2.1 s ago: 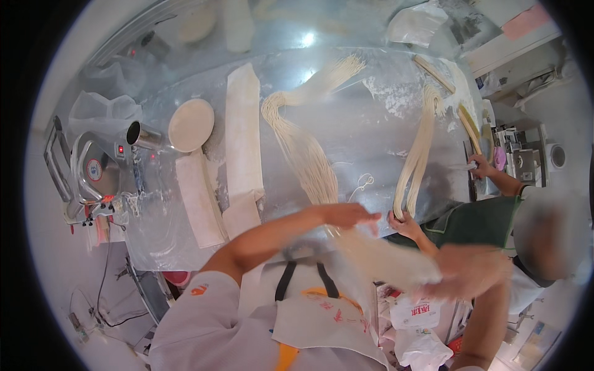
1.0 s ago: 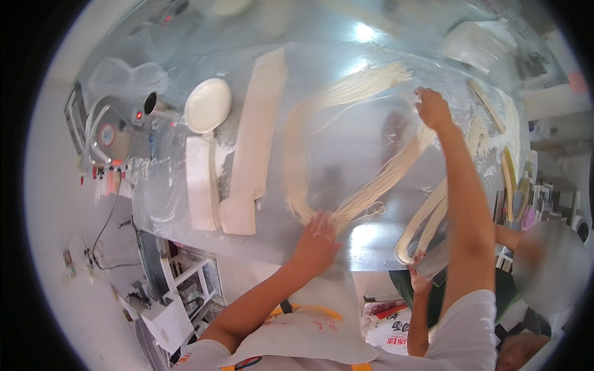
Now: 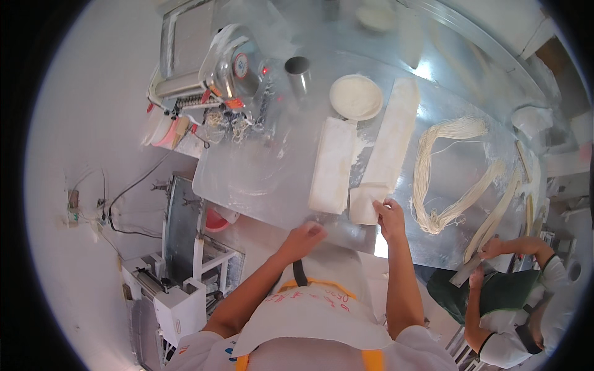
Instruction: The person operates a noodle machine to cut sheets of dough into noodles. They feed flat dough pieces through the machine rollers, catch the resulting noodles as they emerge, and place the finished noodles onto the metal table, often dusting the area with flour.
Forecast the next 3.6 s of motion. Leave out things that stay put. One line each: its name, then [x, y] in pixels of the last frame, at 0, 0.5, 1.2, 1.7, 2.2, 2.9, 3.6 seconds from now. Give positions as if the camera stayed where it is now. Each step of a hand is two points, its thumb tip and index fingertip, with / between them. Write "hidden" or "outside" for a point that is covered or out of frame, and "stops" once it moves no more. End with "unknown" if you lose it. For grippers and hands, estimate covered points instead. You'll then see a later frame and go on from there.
long flat dough sheet: [388, 153] [382, 168] [330, 194] [311, 85] outside outside outside
left hand: [326, 234]/[322, 232] [362, 203]/[365, 201] [313, 219]/[314, 204] [180, 138]/[190, 128] [179, 32]/[192, 28] [206, 42]/[201, 40] [201, 57]/[199, 46]
right hand: [377, 204]/[380, 204] [381, 220]/[374, 220] [399, 159]/[387, 152] [472, 20]/[457, 14] unknown

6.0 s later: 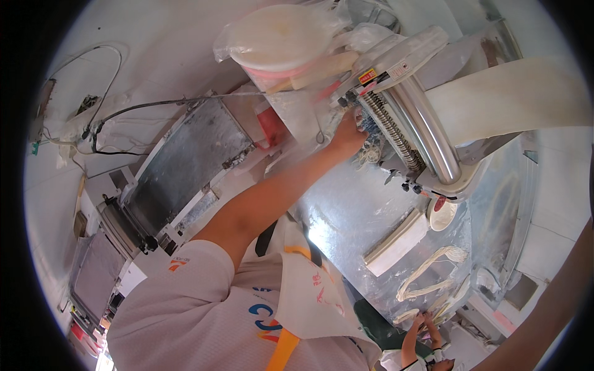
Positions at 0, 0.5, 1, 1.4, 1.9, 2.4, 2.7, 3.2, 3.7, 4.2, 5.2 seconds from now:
long flat dough sheet: hidden hidden [519, 95] [519, 89] [499, 88] [486, 95] [478, 98] [485, 110] [486, 97] stops
long bundle of cut noodles: hidden hidden hidden [376, 148] [369, 153] [365, 156] [361, 158] [361, 165] [349, 160] [346, 164] [342, 175]
left hand: [366, 133]/[362, 110] [374, 138]/[379, 114] [372, 151]/[386, 125] [375, 166]/[379, 157] [363, 176]/[360, 180] [355, 185]/[350, 191] [348, 191]/[343, 197] [338, 203]/[335, 209] [323, 204]/[322, 206] [316, 204]/[313, 204] [366, 159]/[371, 164]

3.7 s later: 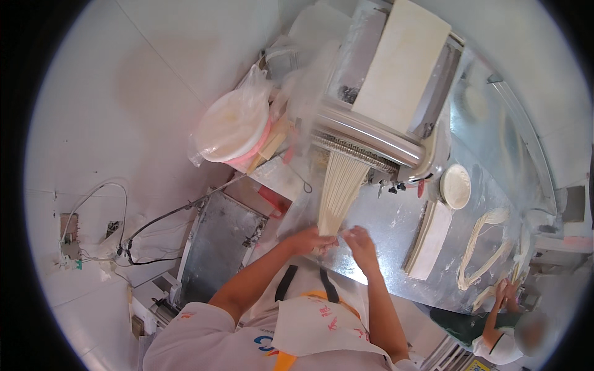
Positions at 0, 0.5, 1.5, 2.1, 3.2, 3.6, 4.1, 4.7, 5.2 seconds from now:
long bundle of cut noodles: [339, 193] [335, 198] [335, 209] [335, 217] [333, 224] [335, 230] [330, 238] [331, 246] [334, 255]
left hand: [334, 240]/[336, 242] [328, 243]/[326, 244] [349, 185]/[358, 186] [354, 189]/[357, 188] [350, 178]/[354, 176] [350, 183]/[353, 180] [345, 185]/[348, 183] [351, 189]/[351, 189] [355, 185]/[356, 185]
right hand: [348, 234]/[352, 229] [317, 224]/[311, 225] [317, 250]/[315, 252] [313, 271]/[316, 276] [306, 294]/[307, 301] [306, 303]/[308, 308] [311, 316]/[314, 324] [311, 337]/[308, 338] [315, 361]/[307, 354]

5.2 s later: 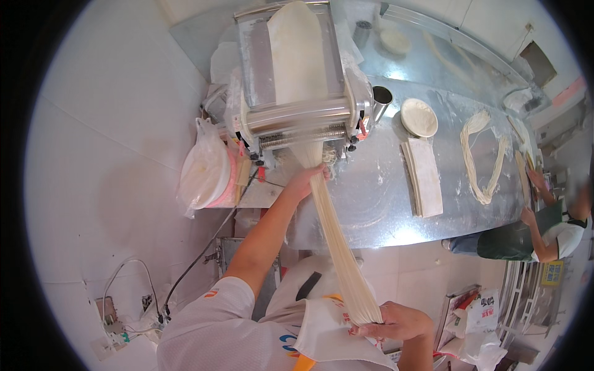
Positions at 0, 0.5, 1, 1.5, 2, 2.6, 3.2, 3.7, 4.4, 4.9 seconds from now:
long bundle of cut noodles: [330, 227] [332, 232] [336, 237] [342, 240] [345, 245] [345, 248] [343, 248] [341, 252] [345, 258] [351, 257]
left hand: [324, 165]/[326, 165] [323, 165]/[325, 165] [323, 165]/[325, 165] [324, 164]/[326, 164] [325, 162]/[326, 163] [324, 163]/[326, 164] [322, 176]/[325, 180] [321, 187]/[326, 195] [326, 203]/[329, 211] [329, 210]/[333, 218]
right hand: [360, 329]/[352, 328] [370, 344]/[360, 341] [383, 357]/[371, 352] outside/[394, 366] outside outside outside/[432, 363] outside/[452, 352] [494, 317]/[513, 320] [508, 318]/[523, 325]

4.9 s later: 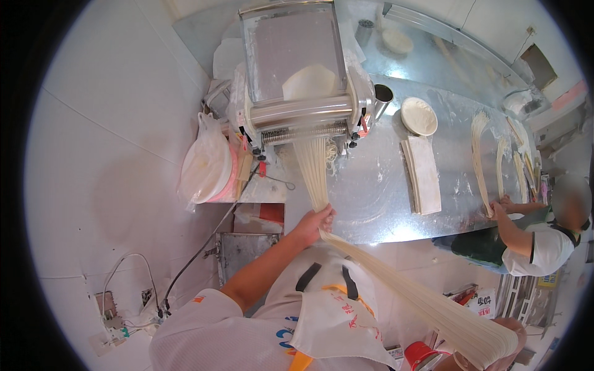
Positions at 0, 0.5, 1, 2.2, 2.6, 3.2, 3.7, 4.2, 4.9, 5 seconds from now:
long bundle of cut noodles: [351, 251] [354, 251] [358, 250] [356, 255] [359, 253] [362, 255] [382, 253] [481, 271] [527, 194] [528, 179]
left hand: [330, 205]/[333, 214] [333, 209]/[336, 217] [340, 206]/[342, 216] [342, 204]/[346, 217] [342, 205]/[347, 217] [345, 206]/[348, 219] [360, 210]/[363, 222] [482, 143]/[483, 154] [543, 68]/[542, 69] [537, 67]/[536, 69]
right hand: [504, 314]/[519, 321] [512, 306]/[527, 314] [512, 310]/[528, 320] [517, 299]/[536, 299] [513, 301]/[535, 297] [529, 312]/[539, 297] [527, 306]/[539, 296] [560, 295]/[566, 284] [586, 216]/[581, 217] [582, 195]/[577, 196]

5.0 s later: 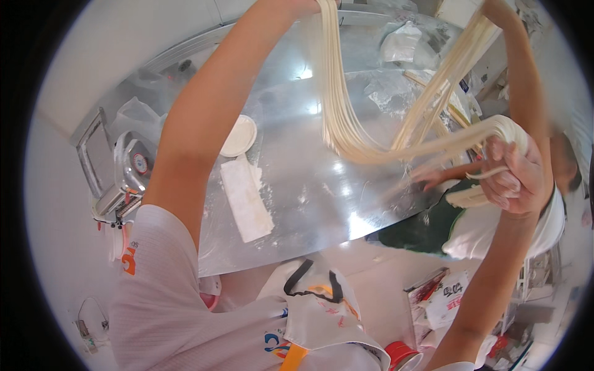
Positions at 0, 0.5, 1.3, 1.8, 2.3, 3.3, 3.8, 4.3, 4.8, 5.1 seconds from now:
long bundle of cut noodles: [371, 156] [347, 135] [332, 183] [314, 198] stops
small clump of noodle scraps: [152, 210] [152, 210] [152, 210] [152, 210] [152, 210] [152, 210] [152, 210] [152, 205] [129, 232] [156, 233]
left hand: outside [310, 132]/[311, 131] [298, 200]/[295, 203] [294, 258]/[296, 261] [209, 298]/[213, 298] [182, 266]/[184, 267] [173, 216]/[170, 213] [182, 203]/[180, 196] [155, 236]/[160, 228] [190, 249]/[193, 236]
right hand: [516, 139]/[496, 151] [404, 170]/[405, 174] [404, 177]/[409, 181] [369, 195]/[368, 188] [202, 200]/[205, 198] [177, 148]/[183, 150] [222, 244]/[222, 248] [226, 254]/[222, 255] [224, 249]/[221, 249] [210, 234]/[197, 235]

